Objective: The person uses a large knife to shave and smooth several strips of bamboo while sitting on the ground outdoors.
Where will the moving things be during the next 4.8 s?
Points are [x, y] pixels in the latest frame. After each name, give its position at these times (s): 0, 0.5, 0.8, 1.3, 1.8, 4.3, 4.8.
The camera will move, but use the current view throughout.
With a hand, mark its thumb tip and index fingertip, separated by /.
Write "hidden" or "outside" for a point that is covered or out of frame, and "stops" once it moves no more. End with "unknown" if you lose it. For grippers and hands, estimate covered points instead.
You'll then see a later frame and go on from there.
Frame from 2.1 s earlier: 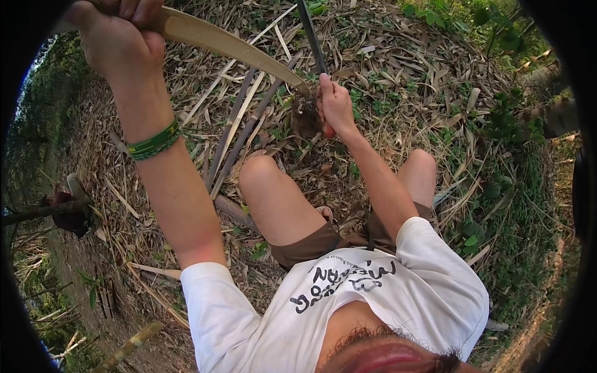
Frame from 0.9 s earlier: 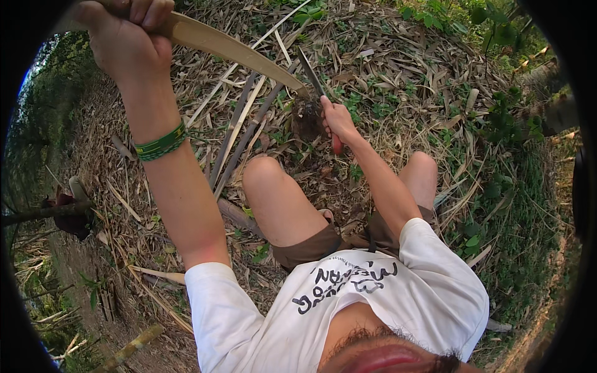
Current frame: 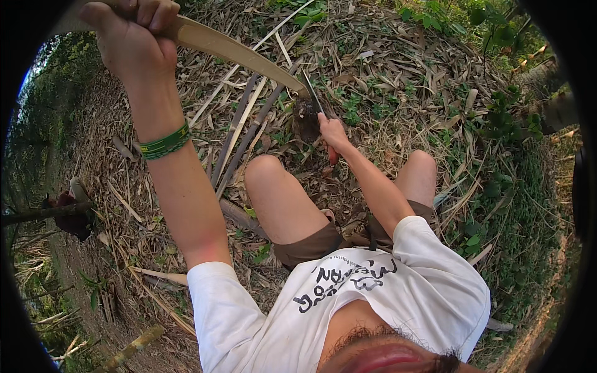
long split bamboo strip: [201, 36] [217, 24] [195, 35] [197, 18] [215, 11] [240, 18] [229, 19]
large knife with red handle: [316, 103] [328, 89] [327, 108] [337, 116] [344, 119] [323, 64] [319, 110]
right hand: [322, 108]/[324, 125] [324, 103]/[324, 122] [332, 123]/[331, 141] [344, 136]/[342, 154] [350, 138]/[348, 156] [328, 95]/[328, 113] [326, 124]/[326, 144]

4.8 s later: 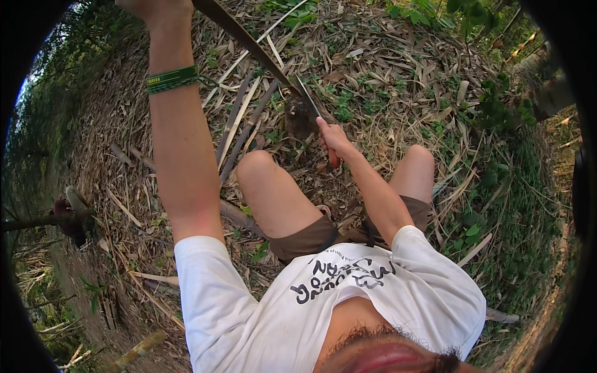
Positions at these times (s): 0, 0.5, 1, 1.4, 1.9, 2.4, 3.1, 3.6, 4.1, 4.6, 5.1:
long split bamboo strip: [219, 16] [212, 12] [220, 5] [208, 5] [200, 13] [189, 23] [185, 31] [175, 37] [156, 100] [157, 107] [162, 100]
large knife with red handle: [312, 105] [329, 97] [329, 109] [329, 105] [329, 105] [323, 89] [317, 89] [317, 102] [321, 102] [292, 108] [304, 108]
right hand: [319, 118]/[320, 138] [334, 113]/[335, 132] [335, 126]/[337, 144] [337, 125]/[338, 143] [336, 123]/[338, 142] [331, 106]/[333, 125] [324, 97]/[326, 120] [321, 117]/[327, 133] [330, 110]/[335, 132] [302, 122]/[312, 135] [315, 124]/[324, 138]

